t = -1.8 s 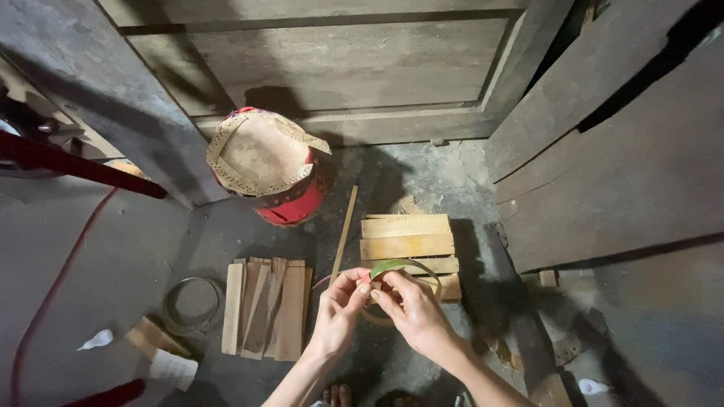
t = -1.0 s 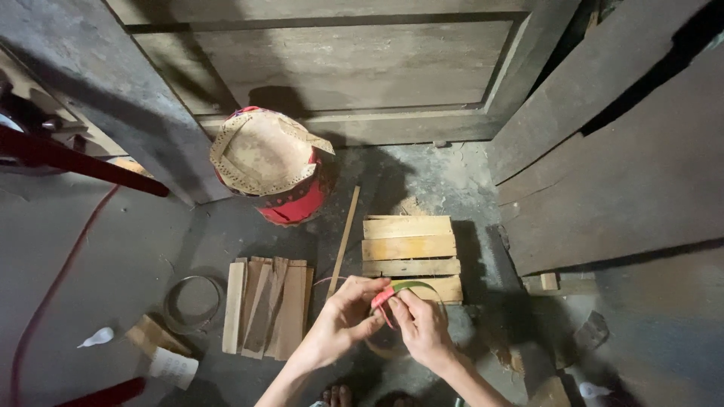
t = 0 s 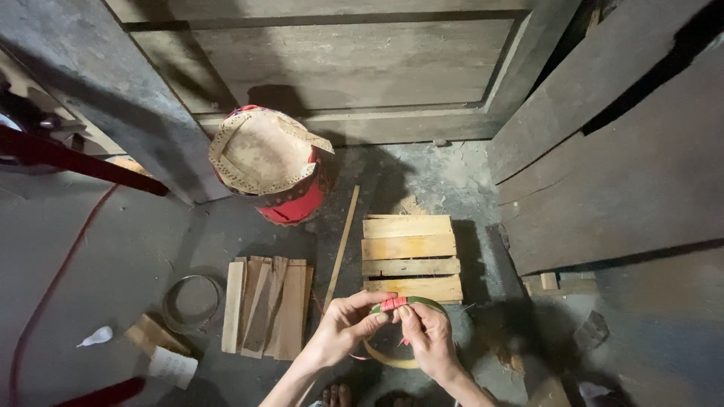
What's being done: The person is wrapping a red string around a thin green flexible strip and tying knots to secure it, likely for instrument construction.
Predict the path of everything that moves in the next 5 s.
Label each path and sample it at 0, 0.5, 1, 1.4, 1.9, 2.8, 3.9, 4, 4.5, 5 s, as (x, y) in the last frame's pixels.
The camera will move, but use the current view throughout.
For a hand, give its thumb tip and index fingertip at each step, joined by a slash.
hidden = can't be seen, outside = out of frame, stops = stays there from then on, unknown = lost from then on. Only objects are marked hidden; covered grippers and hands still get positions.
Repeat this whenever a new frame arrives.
green flexible strip hoop: (409, 319) (403, 330) (402, 327) (403, 325) (405, 315) (405, 318) (404, 287) (404, 288) (400, 286) (405, 291)
red string: (393, 304) (394, 301) (387, 291) (391, 292) (378, 307) (379, 303) (374, 297) (377, 299) (371, 296) (381, 299)
left hand: (384, 320)/(394, 300) (386, 310)/(392, 309) (374, 295)/(390, 296) (374, 298)/(383, 306) (377, 307)/(383, 303) (381, 308)/(387, 305) (371, 301)/(376, 290) (373, 302)/(377, 291) (378, 308)/(377, 294) (386, 312)/(385, 294)
right hand: (403, 313)/(396, 323) (401, 309)/(396, 322) (399, 297)/(394, 310) (401, 296)/(395, 309) (388, 313)/(387, 318) (389, 316)/(387, 320) (390, 316)/(398, 286) (392, 318)/(395, 290) (397, 302)/(394, 301) (396, 304)/(390, 283)

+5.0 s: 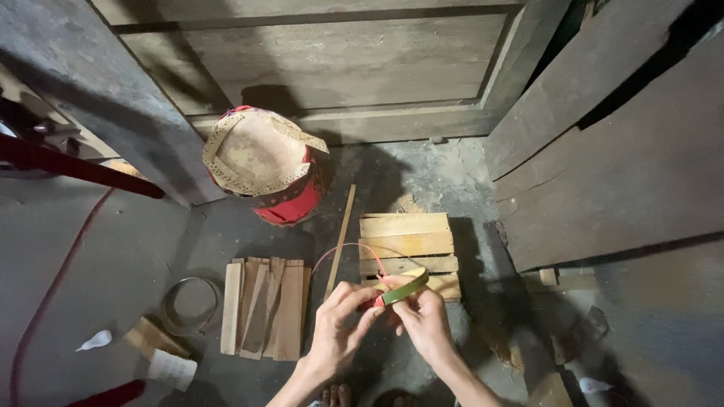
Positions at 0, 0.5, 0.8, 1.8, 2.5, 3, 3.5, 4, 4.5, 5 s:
right hand: (393, 302)/(386, 282) (387, 304)/(377, 297) (382, 314)/(374, 306) (388, 308)/(379, 297) (389, 298)/(385, 293) (391, 295)/(389, 293) (391, 292)/(390, 296) (396, 292)/(395, 295) (396, 288)/(391, 285) (395, 283)/(392, 275)

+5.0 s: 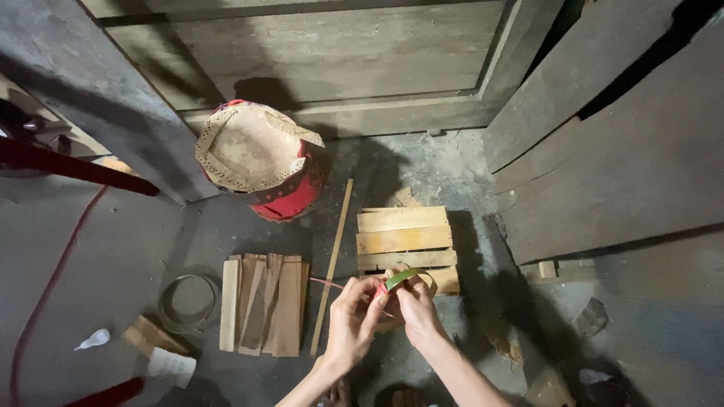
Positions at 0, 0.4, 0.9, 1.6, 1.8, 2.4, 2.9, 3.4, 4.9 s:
green flexible strip hoop: (403, 279) (406, 281) (410, 285) (409, 288) (412, 288) (416, 290) (416, 289) (395, 283) (391, 298)
red string: (380, 288) (387, 290) (388, 294) (385, 304) (387, 308) (389, 310) (386, 306) (364, 292) (354, 284)
left hand: (386, 297)/(385, 286) (387, 297)/(386, 287) (390, 298)/(390, 298) (381, 282)/(379, 300) (388, 288)/(387, 295) (390, 287)/(395, 292) (384, 283)/(387, 291) (355, 275)/(356, 274) (345, 263)/(347, 264)
right hand: (392, 277)/(389, 269) (392, 276)/(388, 279) (390, 274)/(387, 283) (388, 279)/(386, 281) (391, 278)/(388, 280) (396, 276)/(390, 278) (391, 274)/(387, 276) (376, 299)/(380, 277) (369, 298)/(365, 280)

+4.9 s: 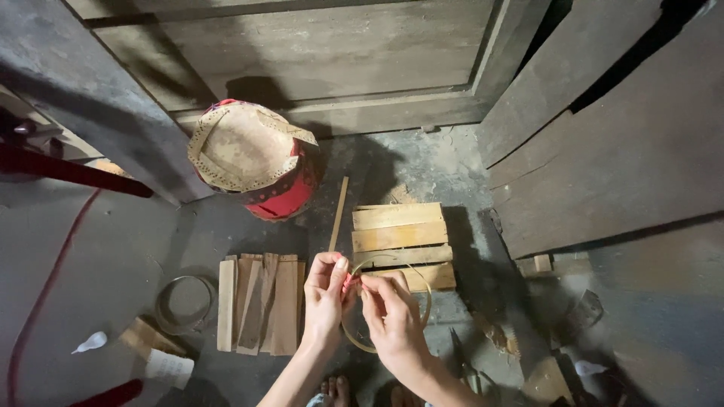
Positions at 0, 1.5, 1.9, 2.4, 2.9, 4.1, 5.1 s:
green flexible strip hoop: (387, 296) (367, 275) (377, 268) (377, 258) (423, 300) (396, 310) (378, 284)
red string: (350, 283) (372, 296) (374, 291) (368, 284) (379, 290) (368, 284) (376, 306)
left hand: (340, 261)/(343, 263) (349, 274)/(354, 274) (350, 277)/(354, 276) (357, 283)/(359, 281) (370, 315)/(370, 310) (346, 282)/(351, 284) (359, 278)/(362, 279)
right hand: (364, 296)/(360, 278) (381, 286)/(374, 291) (383, 288)/(377, 291) (384, 295)/(378, 289) (387, 305)/(386, 288) (383, 293)/(378, 285) (382, 298)/(374, 304)

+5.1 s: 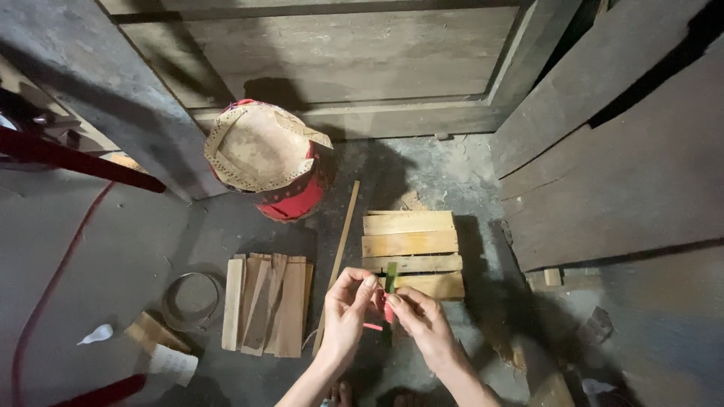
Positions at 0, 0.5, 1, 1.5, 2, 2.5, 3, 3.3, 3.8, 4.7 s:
green flexible strip hoop: (390, 288) (389, 288) (384, 281) (398, 271) (404, 275) (410, 280) (412, 279) (404, 284) (409, 274) (396, 264)
red string: (387, 310) (391, 310) (391, 308) (394, 298) (396, 296) (397, 300) (399, 304) (397, 308) (398, 305) (405, 295)
left hand: (371, 281)/(374, 282) (368, 281)/(377, 287) (374, 283)/(387, 286) (398, 304)/(395, 285) (396, 302)/(399, 292) (395, 303)/(398, 295) (392, 299)/(400, 292) (393, 303)/(400, 290) (390, 298)/(390, 298) (393, 302)/(391, 303)
right hand: (393, 302)/(385, 308) (397, 303)/(388, 299) (401, 306)/(392, 300) (405, 300)/(397, 304) (405, 303)/(399, 304) (404, 305)/(415, 278) (407, 304)/(408, 298) (408, 303)/(407, 297) (412, 305)/(414, 298) (423, 290)/(425, 285)

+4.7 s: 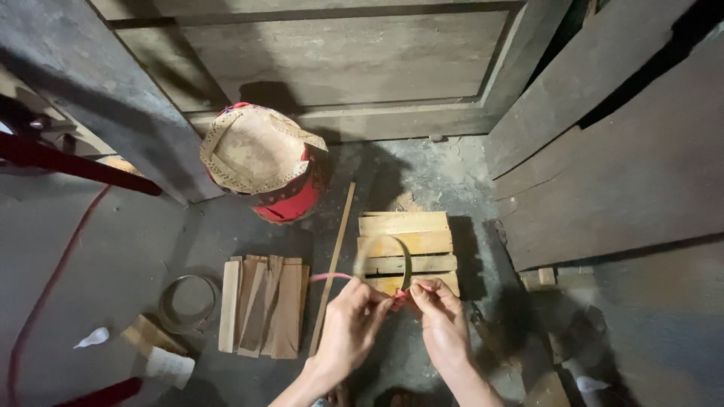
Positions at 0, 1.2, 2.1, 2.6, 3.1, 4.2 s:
green flexible strip hoop: (390, 267) (388, 248) (391, 273) (394, 274) (401, 277) (402, 276)
red string: (399, 297) (370, 333) (413, 294) (414, 292) (413, 299) (407, 304)
left hand: (387, 304)/(385, 305) (391, 283)/(388, 283) (402, 292)/(406, 311) (403, 297)/(410, 305) (400, 301)/(393, 315) (393, 293)/(395, 295)
right hand: (418, 292)/(419, 287) (403, 289)/(404, 285) (415, 274)/(415, 271) (417, 274)/(419, 274) (413, 283)/(414, 280) (411, 286)/(413, 283)

